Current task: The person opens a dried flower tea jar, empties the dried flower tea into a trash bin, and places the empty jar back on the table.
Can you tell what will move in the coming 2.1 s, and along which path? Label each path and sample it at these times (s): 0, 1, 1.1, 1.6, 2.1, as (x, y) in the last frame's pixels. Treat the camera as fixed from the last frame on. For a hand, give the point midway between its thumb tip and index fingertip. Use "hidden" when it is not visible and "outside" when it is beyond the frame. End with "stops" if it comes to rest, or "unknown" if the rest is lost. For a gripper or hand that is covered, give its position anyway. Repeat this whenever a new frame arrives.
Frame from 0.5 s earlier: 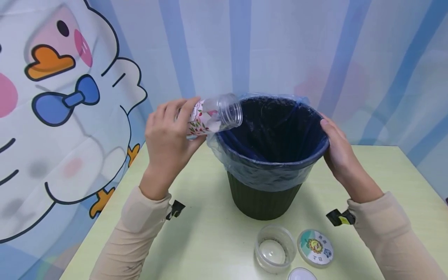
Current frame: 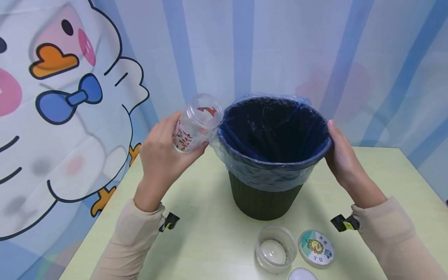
clear plastic jar with floral label: (197, 124) (199, 176) (201, 182) (220, 211) (229, 224)
left hand: (198, 130) (208, 176) (210, 182) (227, 209) (236, 220)
right hand: (311, 124) (319, 148) (319, 151) (320, 168) (322, 181)

